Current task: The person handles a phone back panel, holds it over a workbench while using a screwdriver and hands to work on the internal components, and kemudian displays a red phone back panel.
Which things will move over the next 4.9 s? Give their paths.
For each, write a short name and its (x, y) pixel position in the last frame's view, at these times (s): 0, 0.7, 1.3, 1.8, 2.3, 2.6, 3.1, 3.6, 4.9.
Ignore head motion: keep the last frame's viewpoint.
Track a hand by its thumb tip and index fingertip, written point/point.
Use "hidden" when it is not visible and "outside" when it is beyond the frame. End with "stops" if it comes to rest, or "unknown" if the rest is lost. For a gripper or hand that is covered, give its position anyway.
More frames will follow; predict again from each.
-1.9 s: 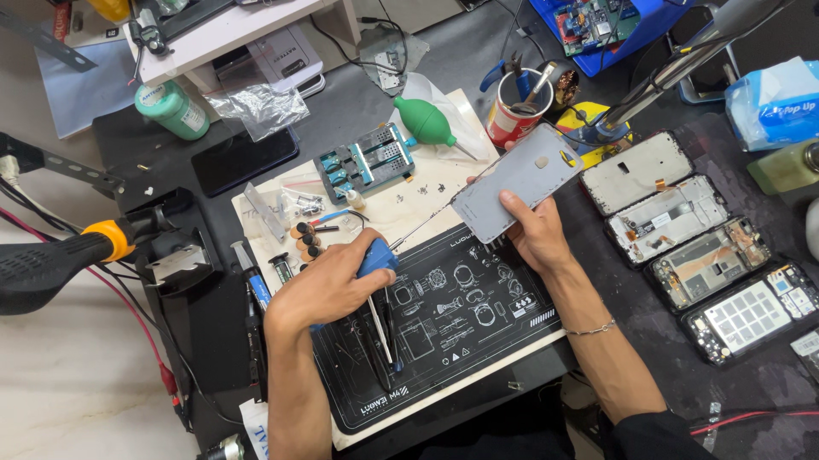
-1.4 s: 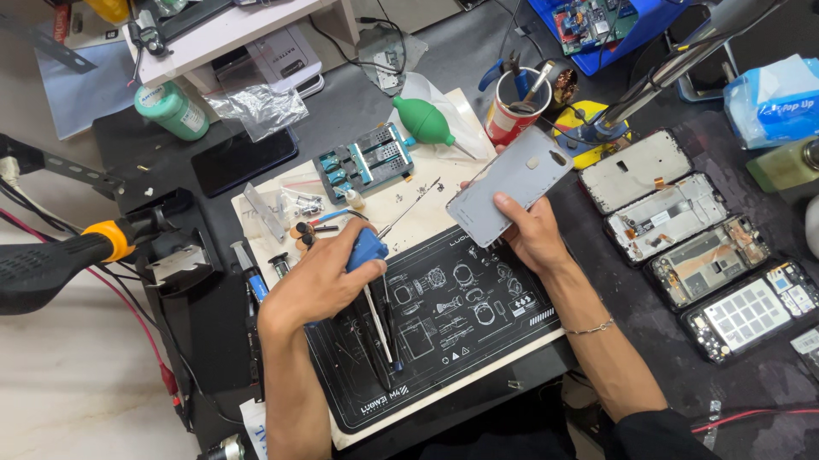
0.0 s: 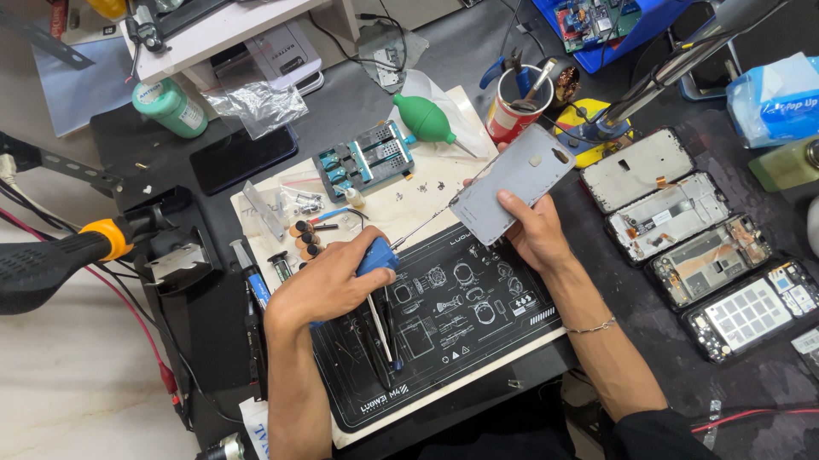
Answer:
left hand: (392, 273)/(379, 252) (375, 272)/(370, 248) (383, 281)/(374, 257) (374, 283)/(369, 262) (383, 287)/(378, 257) stops
right hand: (500, 194)/(501, 145) (495, 198)/(491, 152) (499, 196)/(493, 153) (494, 202)/(486, 161) stops

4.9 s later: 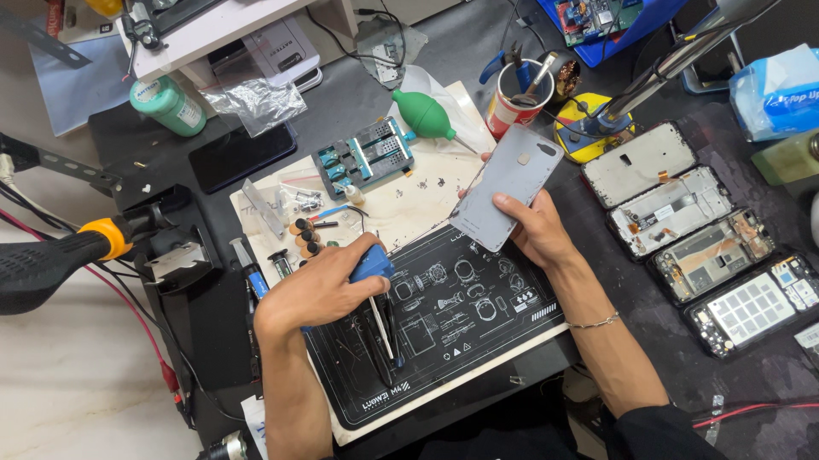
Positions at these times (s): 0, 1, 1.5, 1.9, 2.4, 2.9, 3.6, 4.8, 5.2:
gray phone back panel: (507, 188) (511, 190) (519, 186) (518, 186) (522, 183) stops
blue electric screwdriver tool: (369, 267) (394, 249) (391, 247) (387, 249) stops
left hand: (386, 281)/(377, 257) (420, 261)/(400, 229) (424, 253)/(397, 236) (420, 256)/(392, 240) (401, 264)/(389, 246) stops
right hand: (495, 196)/(485, 156) (495, 203)/(499, 152) (504, 194)/(513, 146) (500, 195)/(511, 146) (505, 192)/(518, 143) stops

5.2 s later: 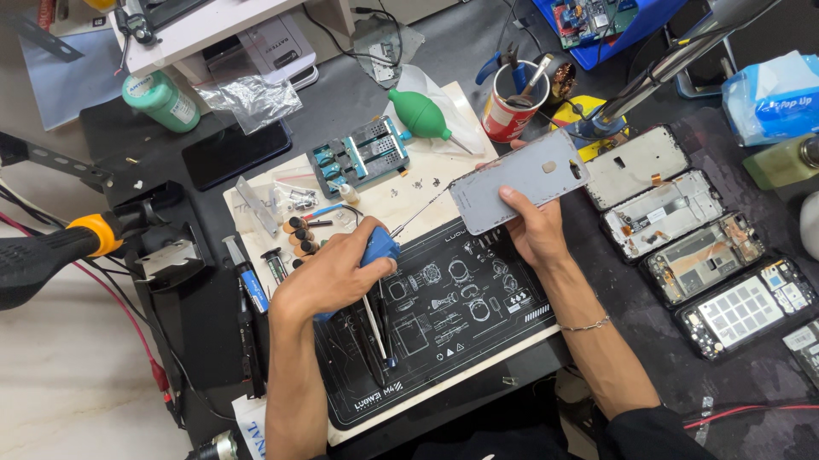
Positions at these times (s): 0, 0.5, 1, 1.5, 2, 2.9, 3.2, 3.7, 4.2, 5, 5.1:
gray phone back panel: (518, 181) (517, 182) (514, 184) (513, 185) (513, 185) (513, 186) (510, 185) (517, 184) (518, 183) (505, 196) (509, 192)
right hand: (503, 190)/(515, 144) (503, 189)/(509, 145) (498, 193)/(504, 146) (498, 194)/(502, 148) (500, 194)/(503, 147) (497, 196)/(500, 148) (495, 196)/(498, 150) (503, 194)/(506, 148) (504, 193)/(505, 148) (489, 206)/(486, 159) (495, 202)/(492, 157)

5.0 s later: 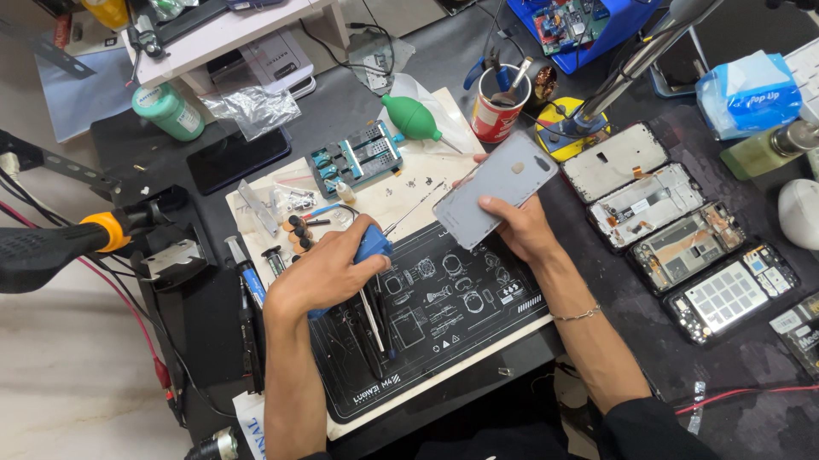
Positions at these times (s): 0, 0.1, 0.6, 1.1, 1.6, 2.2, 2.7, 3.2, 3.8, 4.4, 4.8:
gray phone back panel: (496, 190) (500, 186) (497, 190) (495, 199) (499, 188) (490, 188) (486, 191) (495, 183) (508, 179) (517, 177) (517, 177)
blue electric screwdriver tool: (369, 249) (369, 252) (370, 253) (371, 255) (378, 266) (384, 271) (382, 264) (394, 268) (383, 259) (389, 264) (390, 263)
left hand: (387, 260)/(370, 241) (385, 264)/(374, 245) (387, 268)/(373, 246) (388, 266)/(377, 245) (388, 283)/(388, 257) (396, 290)/(395, 263) (394, 280)/(393, 253) (407, 284)/(405, 259) (394, 274)/(393, 252) (400, 280)/(401, 258) (402, 279)/(401, 258)
right hand: (482, 200)/(478, 156) (487, 196)/(483, 154) (484, 200)/(480, 156) (486, 208)/(468, 170) (492, 196)/(483, 176) (485, 197)/(478, 164) (492, 187)/(477, 170) (509, 176)/(481, 161) (508, 188)/(487, 161) (506, 189)/(495, 160) (507, 190)/(494, 161)

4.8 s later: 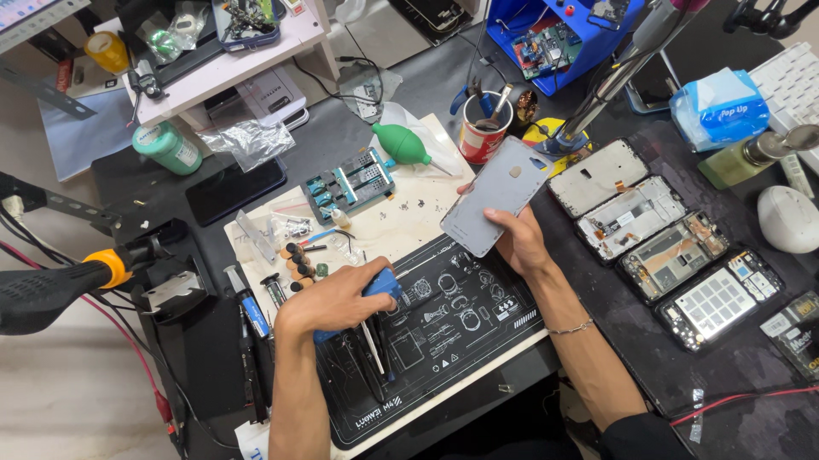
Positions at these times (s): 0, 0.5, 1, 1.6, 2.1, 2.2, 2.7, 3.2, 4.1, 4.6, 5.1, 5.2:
gray phone back panel: (496, 197) (500, 194) (501, 194) (517, 185) (478, 214) (466, 216) (407, 210) (380, 187) (375, 159) stops
blue electric screwdriver tool: (379, 286) (378, 287) (379, 284) (367, 269) (354, 256) (344, 253) (264, 209) (245, 173) (260, 132) (257, 136) (265, 139) (265, 139)
left hand: (391, 302)/(390, 281) (390, 303)/(391, 280) (392, 298)/(391, 278) (395, 277)/(385, 241) (367, 269)/(353, 226) (354, 274)/(340, 225) (269, 219)/(237, 177) (250, 180)/(217, 140) (264, 140)/(244, 99) (266, 139)/(246, 100) (252, 148)/(209, 106) (248, 161)/(219, 133)
right hand: (488, 210)/(475, 183) (490, 207)/(477, 180) (492, 207)/(480, 178) (510, 200)/(502, 152) (472, 233)/(452, 187) (460, 234)/(440, 191) (401, 228)/(389, 200) (376, 198)/(367, 176) (373, 169)/(363, 151) (374, 171)/(364, 154) (377, 175)/(363, 156) (379, 179)/(367, 156)

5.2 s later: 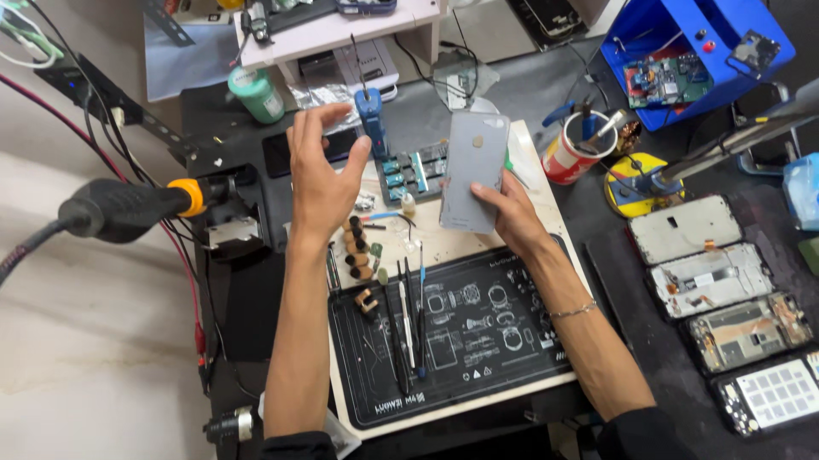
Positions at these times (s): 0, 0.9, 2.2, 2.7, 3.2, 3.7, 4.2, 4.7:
gray phone back panel: (473, 172) (517, 225) (513, 237) (506, 245) (496, 257) stops
left hand: (364, 143)/(346, 111) (476, 269)/(480, 263) (475, 254)/(474, 247) stops
right hand: (474, 186)/(463, 161) (515, 243)/(513, 213) (501, 256)/(497, 256) (497, 267)/(491, 265) (494, 276)/(492, 257) (499, 262)/(492, 260) (501, 264)/(495, 268) (501, 262)/(492, 257)

